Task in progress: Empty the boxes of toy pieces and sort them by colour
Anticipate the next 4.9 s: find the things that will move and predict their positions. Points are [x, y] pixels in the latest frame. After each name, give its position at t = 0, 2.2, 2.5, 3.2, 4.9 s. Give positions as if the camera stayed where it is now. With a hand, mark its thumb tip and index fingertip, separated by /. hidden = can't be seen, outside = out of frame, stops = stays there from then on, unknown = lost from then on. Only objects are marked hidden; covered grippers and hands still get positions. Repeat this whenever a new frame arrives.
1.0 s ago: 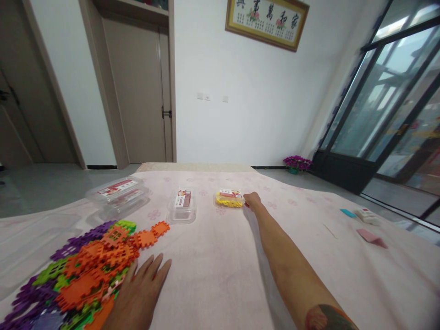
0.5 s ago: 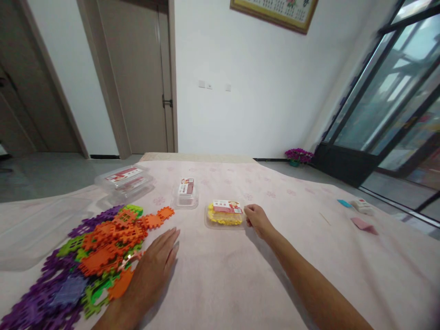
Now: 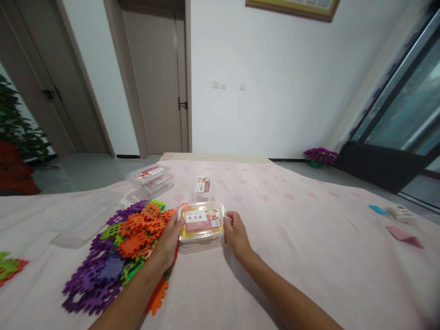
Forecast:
clear plastic box base: [201, 235] [227, 249] [225, 248] [225, 247] [228, 235]
clear box lid with red label: [201, 220] [227, 230] [225, 231] [225, 232] [260, 212]
bunch of yellow flower-shaped pieces: [201, 227] [174, 229] stops
right hand: [223, 219]/[224, 217] [252, 227]/[247, 218] [251, 225]/[246, 218] [249, 231]/[244, 215] unknown

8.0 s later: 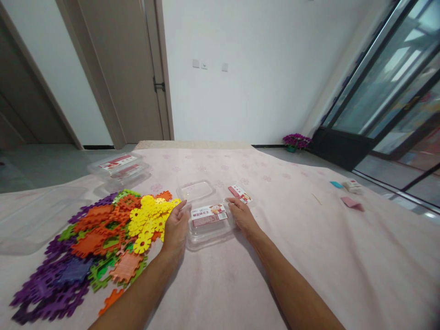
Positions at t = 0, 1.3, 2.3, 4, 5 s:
clear box lid with red label: [239, 194] [239, 189] [205, 186] [187, 181] [187, 181]
clear lidded box with red label: [209, 223] [210, 223] [210, 223] [210, 223] [190, 223]
left hand: [191, 207]/[186, 200] [189, 187]/[190, 188] [194, 181]/[194, 187] [179, 184]/[167, 179] [194, 227]/[164, 196]
right hand: [228, 204]/[223, 202] [240, 192]/[244, 182] [213, 201]/[209, 182] [215, 179]/[217, 185] [202, 209]/[198, 206]

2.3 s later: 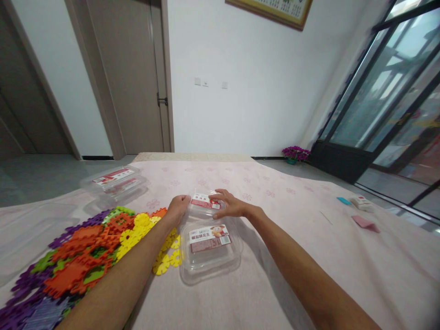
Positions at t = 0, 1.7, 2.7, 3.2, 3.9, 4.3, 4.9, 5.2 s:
clear plastic box base: [203, 213] [187, 207] stops
clear box lid with red label: [205, 203] [186, 197] stops
clear lidded box with red label: [210, 247] [210, 247] [188, 249] [180, 247] [181, 236] [182, 235] [185, 230] [192, 234]
left hand: [193, 197]/[194, 204] [178, 201]/[164, 195] [193, 256]/[160, 217] [192, 251]/[161, 217] [195, 278]/[186, 250] [190, 264]/[188, 241] [195, 256]/[192, 235] [193, 260]/[192, 238]
right hand: [214, 221]/[209, 198] [216, 196]/[218, 202] [202, 234]/[198, 229] [188, 253]/[180, 259] [195, 248]/[196, 230] [199, 246]/[201, 251] [206, 242]/[207, 248] [215, 232]/[215, 237]

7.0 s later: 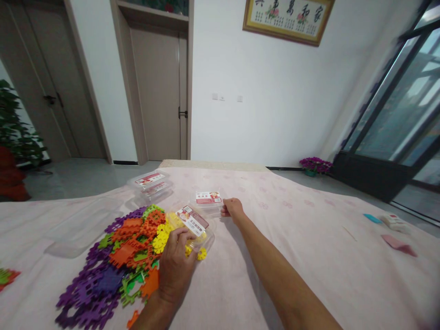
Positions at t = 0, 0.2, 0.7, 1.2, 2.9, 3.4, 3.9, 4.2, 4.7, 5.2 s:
clear plastic box base: [209, 207] [215, 206] [215, 207] [215, 208] [212, 211] [201, 202] [190, 194] stops
clear box lid with red label: [208, 198] [216, 195] [214, 199] [213, 199] [213, 203] [203, 195] [192, 187] stops
clear lidded box with red label: [192, 226] [192, 226] [184, 220] [193, 222] [209, 193] [198, 186] [186, 180] stops
bunch of yellow flower-shaped pieces: [167, 236] [167, 236] [167, 236] [167, 236] [167, 236] [167, 236] [180, 234] [170, 244] [173, 257] [162, 256]
pile of orange, purple and green toy pieces: [118, 261] [118, 261] [118, 261] [118, 261] [118, 261] [118, 261] [131, 260] [132, 262] [120, 266] [116, 258]
left hand: [193, 243]/[193, 238] [193, 242]/[192, 237] [187, 235]/[184, 233] [191, 239]/[192, 234] unknown
right hand: [222, 200]/[224, 204] [228, 200]/[229, 203] [225, 199]/[228, 204] [205, 220]/[206, 218] [219, 213]/[231, 200] unknown

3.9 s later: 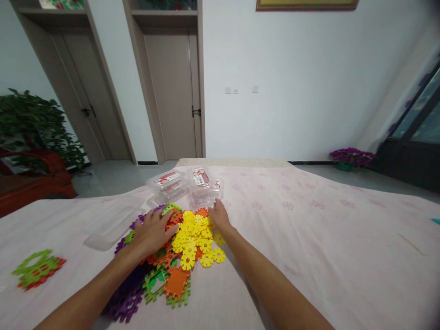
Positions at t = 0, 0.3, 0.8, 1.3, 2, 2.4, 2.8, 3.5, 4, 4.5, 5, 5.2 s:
bunch of yellow flower-shaped pieces: [196, 238] [188, 244] [192, 254] [181, 253] [192, 255] [188, 257] [192, 260] [198, 267] stops
pile of orange, purple and green toy pieces: [153, 257] [154, 259] [142, 264] [138, 256] [143, 253] [148, 254] [155, 250] [167, 251] [169, 256] [168, 263] [166, 266] [169, 260]
left hand: [177, 225]/[174, 212] [172, 235]/[172, 222] [186, 326]/[192, 272] [164, 275]/[167, 258] [166, 255]/[174, 245] [139, 260]/[126, 241] [158, 264]/[147, 246] [181, 251]/[181, 237] [162, 205]/[163, 207] unknown
right hand: [207, 211]/[207, 203] [194, 217]/[191, 219] [206, 223]/[204, 220] [194, 245]/[190, 234] [211, 247]/[206, 243] [199, 264]/[204, 235] [195, 272]/[200, 238] [190, 240]/[191, 227] [192, 235]/[197, 204] [185, 240]/[186, 212] [191, 219]/[184, 210] [198, 207]/[198, 205]

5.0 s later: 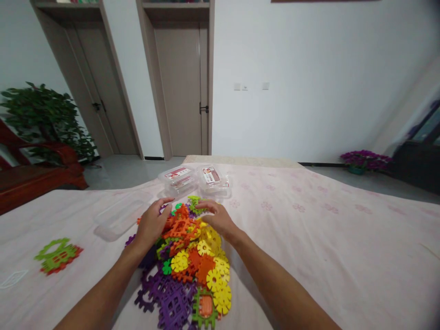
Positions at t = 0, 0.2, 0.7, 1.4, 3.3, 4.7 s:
bunch of yellow flower-shaped pieces: [214, 267] [214, 267] [214, 267] [221, 273] [216, 256] [221, 265]
pile of orange, purple and green toy pieces: [177, 261] [178, 255] [181, 259] [172, 256] [173, 253] [181, 269]
left hand: [171, 206]/[174, 201] [170, 217]/[170, 212] [185, 210]/[188, 205] [209, 293]/[215, 269] unknown
right hand: [202, 216]/[195, 208] [208, 205]/[208, 203] [194, 207]/[187, 209] [214, 226]/[207, 223] [215, 228]/[208, 227] [220, 223]/[213, 214]

